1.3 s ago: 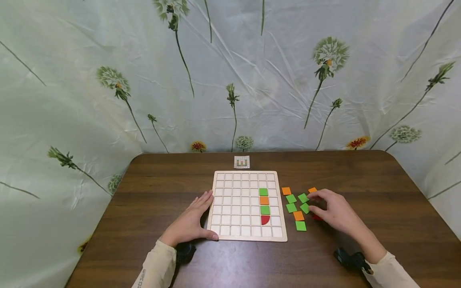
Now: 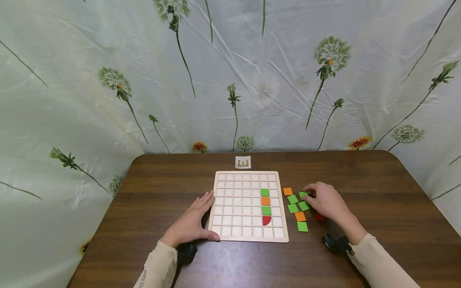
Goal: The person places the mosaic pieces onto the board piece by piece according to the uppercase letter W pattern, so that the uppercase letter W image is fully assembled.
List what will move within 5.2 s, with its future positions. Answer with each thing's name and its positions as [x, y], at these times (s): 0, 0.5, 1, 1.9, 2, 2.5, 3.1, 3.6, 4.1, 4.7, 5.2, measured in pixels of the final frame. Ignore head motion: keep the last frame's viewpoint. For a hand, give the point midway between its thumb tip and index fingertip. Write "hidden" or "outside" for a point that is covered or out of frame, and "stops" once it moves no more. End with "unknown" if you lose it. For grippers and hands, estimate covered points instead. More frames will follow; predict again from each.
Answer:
green square tile: [303, 195] [304, 194] [303, 192] [284, 196] [282, 197] [272, 203] [260, 213] [257, 219] stops
right hand: [302, 197] [304, 196] [303, 195] [283, 200] [281, 200] [271, 206] [259, 216] [257, 221] [256, 223] [258, 223] [273, 218]

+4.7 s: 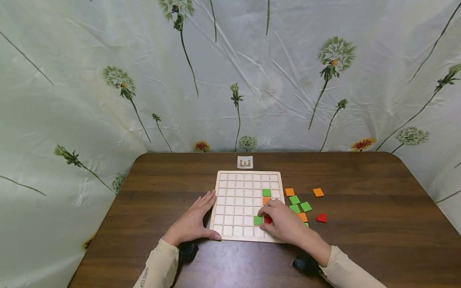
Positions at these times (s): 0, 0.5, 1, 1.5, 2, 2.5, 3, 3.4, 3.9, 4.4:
orange square tile: [318, 192] [318, 192] [318, 192] [318, 192] [318, 192] [318, 192] [318, 192] [318, 192] [319, 192] [309, 190]
right hand: [259, 223] [274, 218] [294, 216] [308, 215] [316, 212] [320, 197] [320, 193] [319, 194] [319, 195] [309, 194]

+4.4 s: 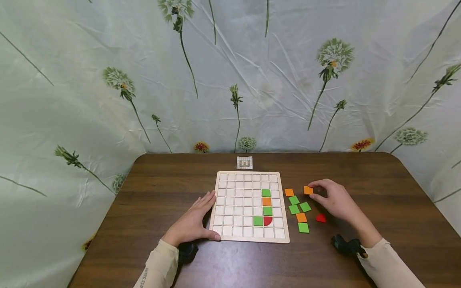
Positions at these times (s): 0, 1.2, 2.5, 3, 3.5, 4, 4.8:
orange square tile: [308, 190] [268, 207] [250, 219] stops
right hand: [309, 194] [268, 210] [249, 222] [247, 223] [249, 223] [262, 216] [284, 203]

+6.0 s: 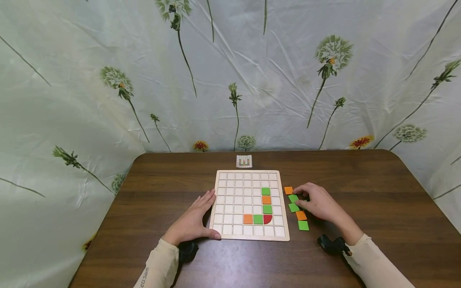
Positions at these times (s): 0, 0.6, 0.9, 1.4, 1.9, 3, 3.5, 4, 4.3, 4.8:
green square tile: [293, 198] [293, 198] [293, 198] [294, 197] [295, 195] [289, 193] [275, 194] [259, 202] [256, 206] [250, 209]
right hand: [293, 200] [295, 198] [294, 197] [295, 198] [296, 197] [288, 195] [274, 198] [258, 206] [254, 209] [248, 211]

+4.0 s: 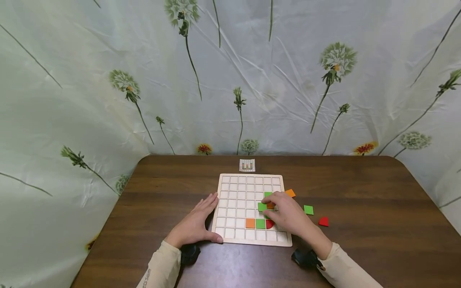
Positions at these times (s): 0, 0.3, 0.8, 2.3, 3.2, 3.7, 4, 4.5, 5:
green square tile: [262, 206] [258, 210] [253, 213] stops
right hand: [261, 211] [256, 213] [251, 215] [256, 210] [288, 197] [289, 193] [289, 193] unknown

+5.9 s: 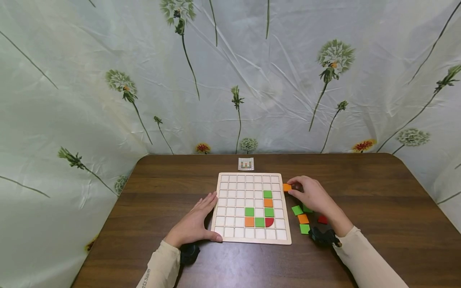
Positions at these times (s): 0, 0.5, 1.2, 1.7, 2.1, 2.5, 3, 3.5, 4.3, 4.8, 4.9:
orange square tile: [287, 187] [278, 189] [264, 198] [258, 202] [253, 202] stops
right hand: [287, 190] [279, 191] [263, 201] [257, 204] [252, 204] [249, 204] [248, 204] [249, 204] [262, 201] [285, 202] [290, 203]

